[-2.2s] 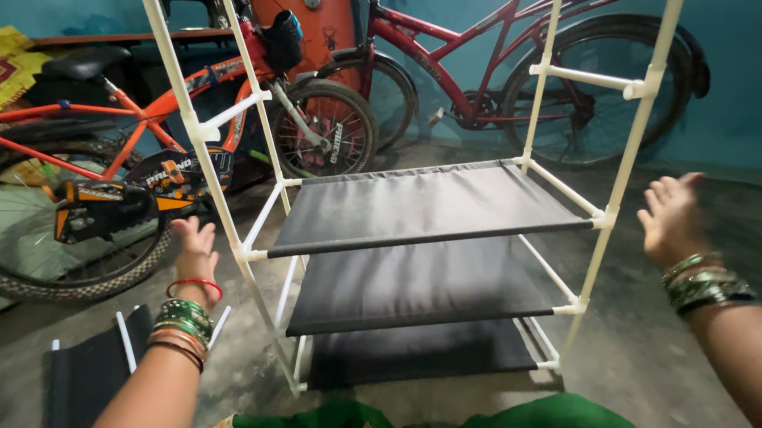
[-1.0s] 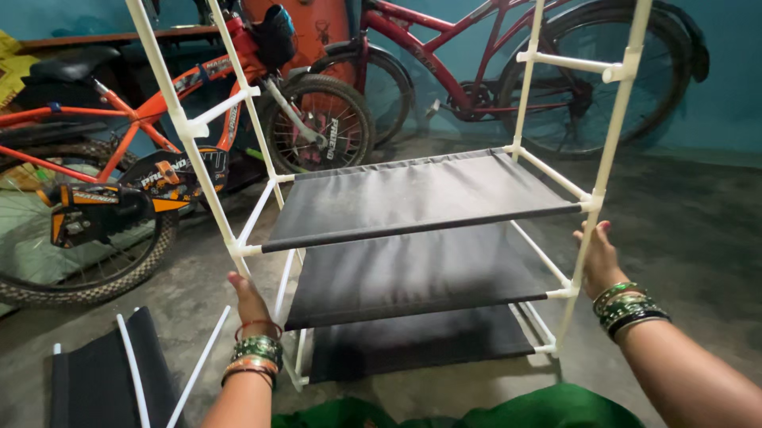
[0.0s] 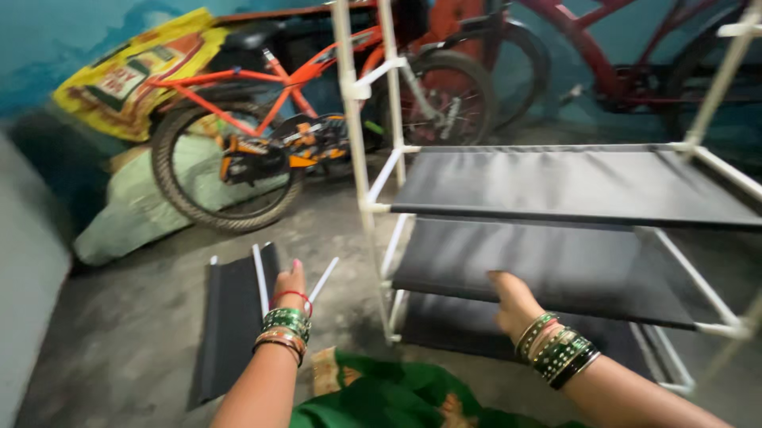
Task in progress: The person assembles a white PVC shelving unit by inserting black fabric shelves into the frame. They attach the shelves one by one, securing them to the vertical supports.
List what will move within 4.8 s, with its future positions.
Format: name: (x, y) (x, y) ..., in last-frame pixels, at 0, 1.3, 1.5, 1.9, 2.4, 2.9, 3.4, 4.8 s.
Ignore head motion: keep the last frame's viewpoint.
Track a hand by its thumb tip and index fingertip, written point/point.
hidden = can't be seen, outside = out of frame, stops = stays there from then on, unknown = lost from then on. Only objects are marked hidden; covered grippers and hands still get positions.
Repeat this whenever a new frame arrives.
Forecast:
black fabric shelf with rods: (238, 321) (238, 321) (238, 321) (238, 321) (238, 321) (254, 316) (282, 304) (270, 238)
white PVC pipe: (262, 291) (262, 291) (262, 291) (262, 303) (311, 316) (312, 342) stops
white PVC pipe: (319, 287) (301, 318) (323, 288) stops
left hand: (297, 259)/(295, 276) (290, 389)/(294, 380) (282, 366)/(270, 361) (293, 361)/(286, 360) (316, 347)/(313, 348) (229, 383)/(217, 377) (289, 362)/(279, 356) (278, 321)/(249, 293)
right hand: (491, 273)/(498, 282) (311, 316)/(308, 322) (313, 320)/(309, 326) (310, 324)/(306, 331) (323, 326)/(333, 326) (311, 334)/(312, 327) (300, 339)/(301, 346) (294, 284)/(315, 266)

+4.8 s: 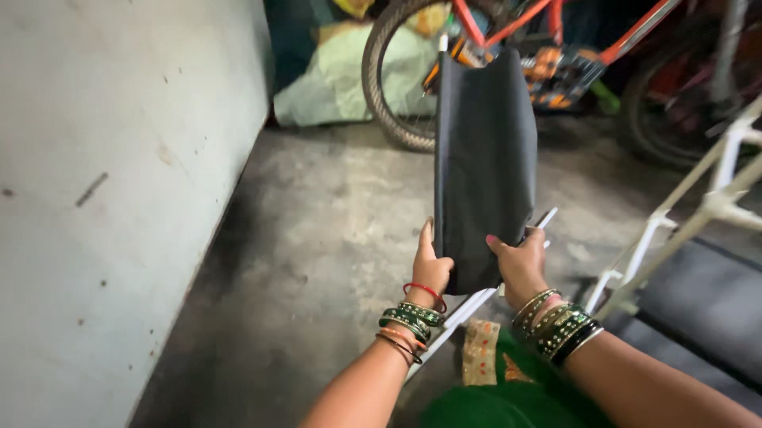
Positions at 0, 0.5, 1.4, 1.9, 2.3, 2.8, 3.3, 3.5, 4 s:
black fabric shelf with rods: (483, 172) outside hidden outside outside outside outside outside outside
left hand: (445, 260)/(429, 218) (507, 205)/(491, 128) outside outside outside outside outside outside outside
right hand: (489, 235)/(516, 226) (641, 153)/(685, 139) outside outside outside outside outside outside outside

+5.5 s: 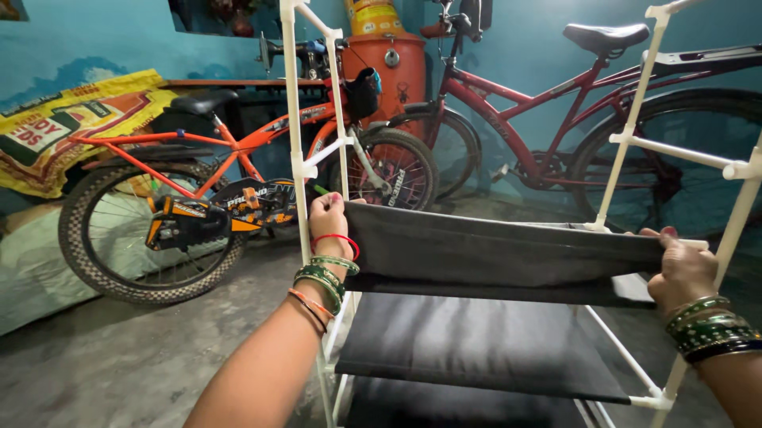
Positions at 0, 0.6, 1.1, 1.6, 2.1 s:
black fabric shelf with rods: (494, 252) (502, 255) (480, 248) (471, 237) (464, 236)
left hand: (337, 194)/(339, 194) (336, 191)/(333, 187) (341, 176)/(340, 172) (306, 181)/(280, 173) (311, 158)/(315, 164)
right hand: (668, 230)/(667, 229) (672, 236)/(671, 236) (521, 231)/(525, 199) (485, 212)/(485, 198) (475, 212)/(472, 196)

